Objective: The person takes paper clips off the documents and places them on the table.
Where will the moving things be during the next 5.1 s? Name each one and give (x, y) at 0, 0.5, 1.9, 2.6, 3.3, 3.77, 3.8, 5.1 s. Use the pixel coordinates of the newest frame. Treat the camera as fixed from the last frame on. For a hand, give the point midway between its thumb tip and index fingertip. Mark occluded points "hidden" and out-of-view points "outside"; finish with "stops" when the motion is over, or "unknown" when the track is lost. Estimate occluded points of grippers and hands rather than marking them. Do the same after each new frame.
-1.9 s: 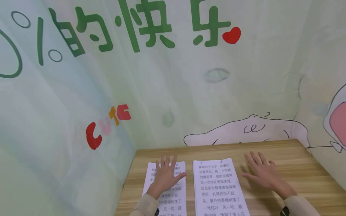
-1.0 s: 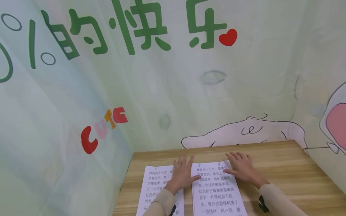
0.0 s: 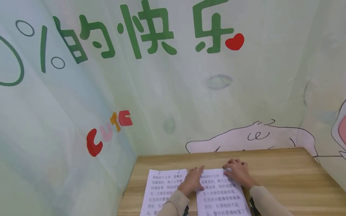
paper clip: hidden hidden (226, 164) (226, 164) (228, 164) (232, 158) (232, 157) (243, 177)
left hand: (197, 175) (195, 171) (192, 168) (191, 168) (192, 169) (191, 169) stops
right hand: (216, 169) (216, 169) (218, 162) (217, 163) (218, 162) (224, 158) (224, 158) (234, 175)

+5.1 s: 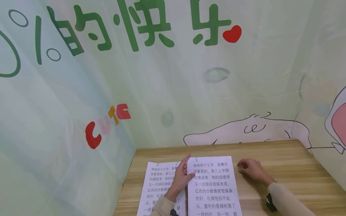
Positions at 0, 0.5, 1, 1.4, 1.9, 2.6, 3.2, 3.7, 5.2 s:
printed paper stack: (213, 187) (214, 187) (216, 188) (217, 188) stops
paper clip: (196, 160) (197, 158) (198, 159) (200, 159) (201, 159) (203, 160) (203, 158) (204, 158) (217, 148)
right hand: (230, 167) (228, 159) (214, 144) (204, 150) (197, 155) (194, 159) (195, 158) (195, 158) (208, 147)

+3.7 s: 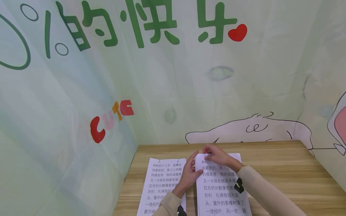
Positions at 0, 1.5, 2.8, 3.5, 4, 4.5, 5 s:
printed paper stack: (222, 186) (220, 187) (216, 186) (216, 185) (216, 184) (215, 185) (213, 184)
paper clip: (205, 155) (219, 146) (245, 157) (245, 165) (244, 167) stops
right hand: (197, 155) (210, 145) (236, 157) (236, 165) stops

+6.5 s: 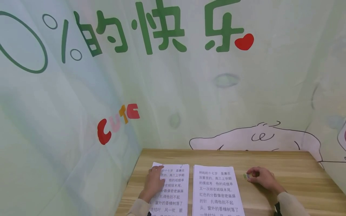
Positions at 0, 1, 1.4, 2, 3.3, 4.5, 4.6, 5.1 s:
printed paper stack: (169, 191) (169, 190) (170, 191) (165, 184) (206, 185) (215, 186) stops
paper clip: (181, 166) (182, 166) (182, 166) (179, 155) (217, 150) (227, 153) stops
left hand: (158, 171) (148, 172) (152, 171) (147, 161) (180, 163) (189, 166) stops
right hand: (239, 175) (239, 174) (239, 174) (239, 174) (239, 174) (220, 150) stops

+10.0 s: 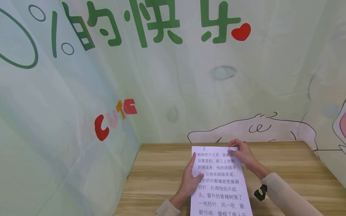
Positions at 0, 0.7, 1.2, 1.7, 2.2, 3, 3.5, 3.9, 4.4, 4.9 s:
paper clip: (230, 148) (230, 148) (229, 148) (229, 147) (240, 133) (249, 149) (250, 160) (250, 164) stops
left hand: (192, 162) (192, 161) (192, 162) (192, 161) (189, 163) stops
right hand: (221, 147) (221, 147) (220, 148) (220, 146) (230, 135) (240, 149) (242, 158) (242, 163) (241, 166) (240, 157)

